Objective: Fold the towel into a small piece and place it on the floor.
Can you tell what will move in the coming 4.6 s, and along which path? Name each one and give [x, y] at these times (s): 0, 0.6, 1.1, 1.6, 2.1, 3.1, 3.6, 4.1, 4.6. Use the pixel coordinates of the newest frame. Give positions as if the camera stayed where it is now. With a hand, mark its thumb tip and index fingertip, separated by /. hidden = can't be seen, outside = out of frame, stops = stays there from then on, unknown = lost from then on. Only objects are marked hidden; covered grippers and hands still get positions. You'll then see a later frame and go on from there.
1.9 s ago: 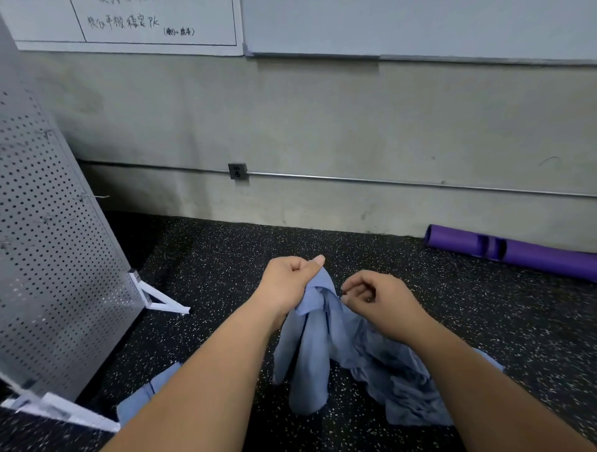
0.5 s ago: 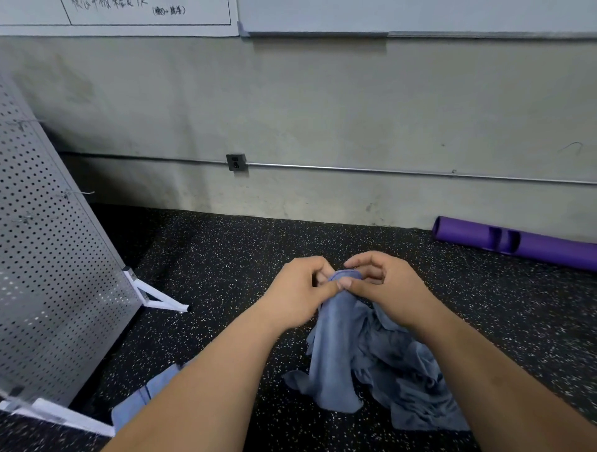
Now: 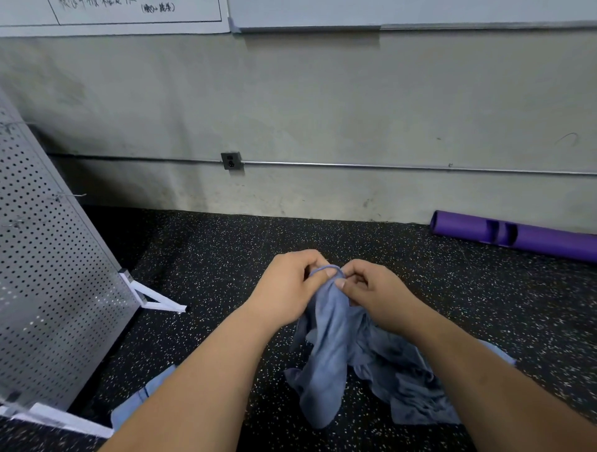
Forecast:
blue Yoga Fitness towel: [326, 349] [328, 310] [352, 322] [344, 326] [335, 319] [343, 333] [344, 317] [347, 334] [331, 329]
left hand: [332, 271]/[331, 276] [241, 221]/[251, 232] [329, 283]/[328, 270] [322, 260]/[321, 265] [324, 275]/[324, 252] [345, 284]/[340, 287] [310, 277]/[310, 281] [316, 278]/[314, 272] [326, 278]/[326, 262]
right hand: [336, 281]/[335, 284] [364, 296]/[373, 303] [355, 272]/[352, 276] [361, 285]/[366, 287] [362, 274]/[361, 275] [351, 285]/[352, 285] [386, 266]/[378, 265] [375, 288]/[360, 283] [357, 281]/[352, 278]

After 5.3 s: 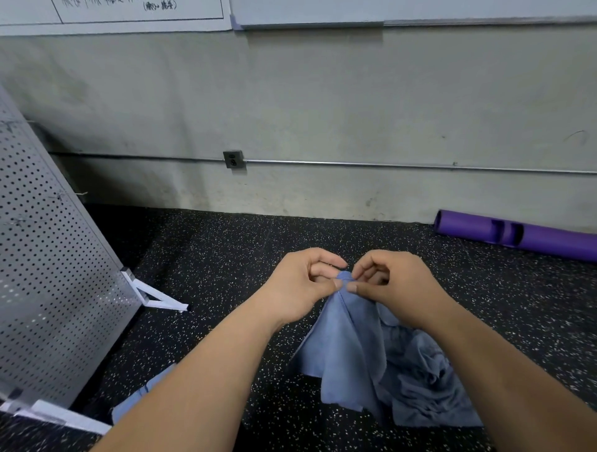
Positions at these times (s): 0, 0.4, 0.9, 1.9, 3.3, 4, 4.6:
blue Yoga Fitness towel: [345, 345] [343, 337] [345, 344] [331, 287] [343, 290] [347, 279] [338, 289]
left hand: [339, 285]/[341, 268] [333, 286]/[340, 271] [337, 281]/[343, 280] [259, 241]/[261, 237] [262, 243]/[266, 239] [256, 235]/[256, 234] [257, 237]/[258, 238]
right hand: [348, 290]/[355, 282] [350, 286]/[348, 279] [346, 288]/[349, 283] [407, 260]/[411, 260] [426, 249]/[427, 243] [427, 243]/[427, 238] [424, 245]/[423, 244]

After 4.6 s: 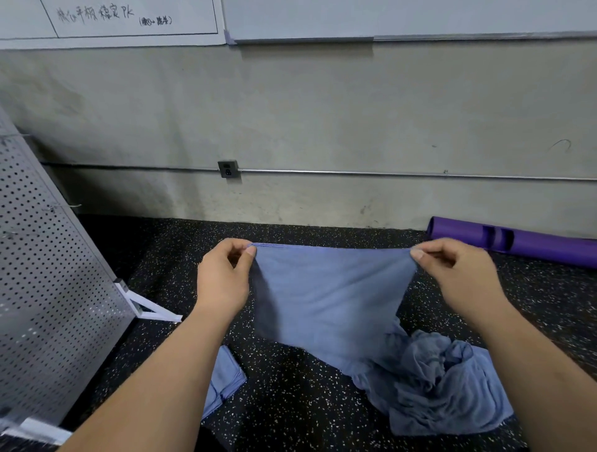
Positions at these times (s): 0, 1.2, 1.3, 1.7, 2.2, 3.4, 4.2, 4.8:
blue Yoga Fitness towel: [331, 298] [339, 316] [341, 314] [341, 321] [339, 329] [348, 302] [345, 309] [339, 312]
left hand: [251, 248]/[252, 248] [284, 261]/[286, 264] [300, 263]/[301, 267] [327, 274]/[327, 276] [329, 278]/[329, 278] [316, 296]/[314, 291] [309, 277]/[307, 276] [312, 281]/[307, 279]
right hand: [415, 254]/[413, 252] [384, 250]/[386, 256] [373, 254]/[375, 258] [343, 275]/[343, 274] [338, 278]/[338, 277] [368, 260]/[364, 251] [380, 263]/[374, 258] [378, 265]/[373, 259]

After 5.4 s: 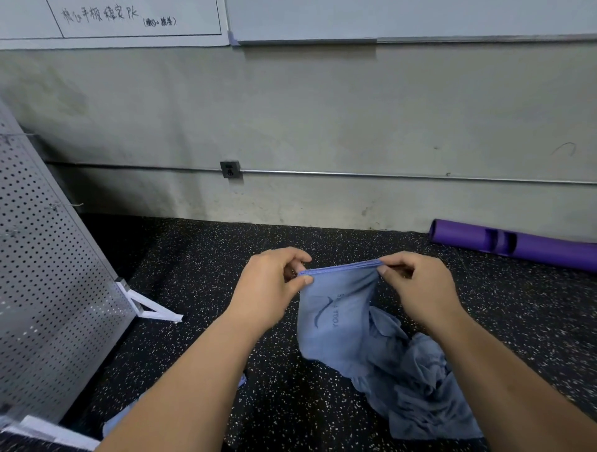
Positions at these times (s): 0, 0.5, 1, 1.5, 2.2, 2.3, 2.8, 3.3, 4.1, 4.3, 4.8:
blue Yoga Fitness towel: [334, 315] [331, 312] [341, 329] [326, 332] [317, 283] [319, 288] [329, 294] [347, 321] [343, 334] [340, 335] [328, 331]
left hand: [309, 279]/[310, 262] [298, 264]/[297, 263] [337, 298]/[337, 285] [328, 288]/[330, 284] [243, 243]/[247, 246] [243, 245]/[247, 249] [246, 254]/[258, 250] [345, 295]/[349, 267] [347, 306]/[352, 284] [350, 308]/[345, 300] [343, 303]/[338, 292]
right hand: [382, 266]/[378, 262] [376, 267]/[371, 259] [342, 294]/[348, 284] [342, 308]/[339, 301] [382, 278]/[385, 270] [385, 272]/[389, 271] [381, 266]/[406, 278] [357, 282]/[373, 286] [361, 290]/[367, 291] [359, 293]/[361, 287] [359, 291]/[371, 287]

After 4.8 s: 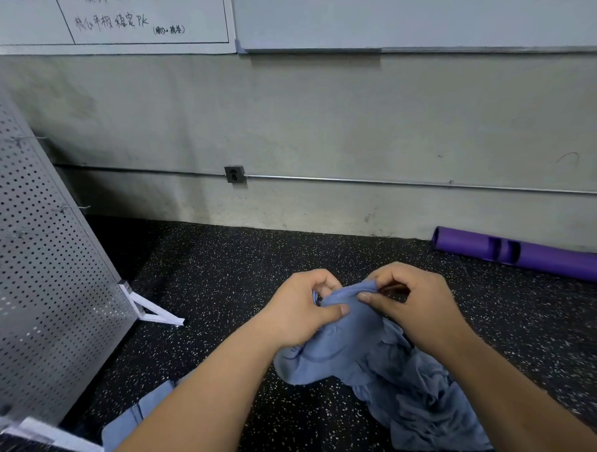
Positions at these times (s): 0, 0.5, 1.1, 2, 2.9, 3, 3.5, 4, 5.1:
blue Yoga Fitness towel: [331, 337] [327, 323] [325, 347] [326, 338] [337, 329] [338, 326] [342, 290] [357, 296] [338, 307]
left hand: [347, 310]/[342, 299] [340, 294]/[340, 271] [339, 295]/[345, 293] [336, 292]/[340, 293] [345, 303]/[346, 294] [338, 290]/[339, 282] [280, 241]/[281, 247] [283, 279]/[277, 276] [262, 272]/[265, 268]
right hand: [363, 298]/[375, 295] [360, 290]/[360, 281] [349, 299]/[349, 292] [355, 304]/[361, 295] [362, 303]/[359, 281] [369, 297]/[366, 286] [416, 265]/[419, 257] [436, 271]/[443, 264] [413, 285]/[417, 269]

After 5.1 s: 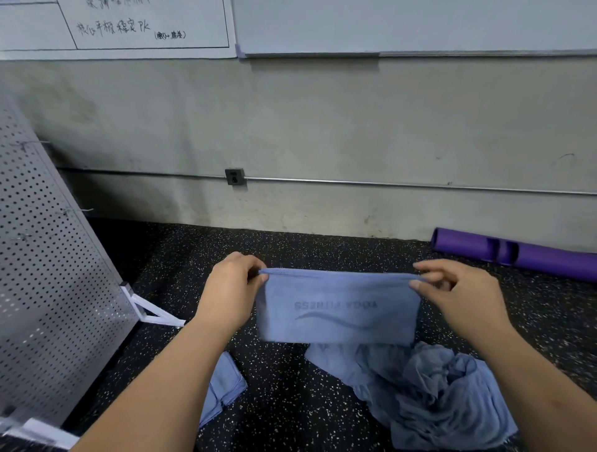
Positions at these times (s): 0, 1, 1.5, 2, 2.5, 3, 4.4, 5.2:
blue Yoga Fitness towel: [338, 307] [341, 283] [339, 291] [339, 304] [339, 290] [338, 292] [339, 291] [339, 284]
left hand: [263, 273]/[265, 269] [255, 241]/[252, 241] [259, 252]/[261, 264] [268, 257]/[262, 265] [264, 268]/[263, 260] [269, 278]/[274, 270] [277, 279]/[274, 278] [266, 256]/[264, 278]
right hand: [411, 284]/[415, 269] [426, 252]/[430, 249] [416, 261]/[408, 272] [401, 263]/[406, 262] [406, 272]/[398, 266] [400, 290]/[397, 269] [402, 290]/[403, 285] [412, 264]/[400, 279]

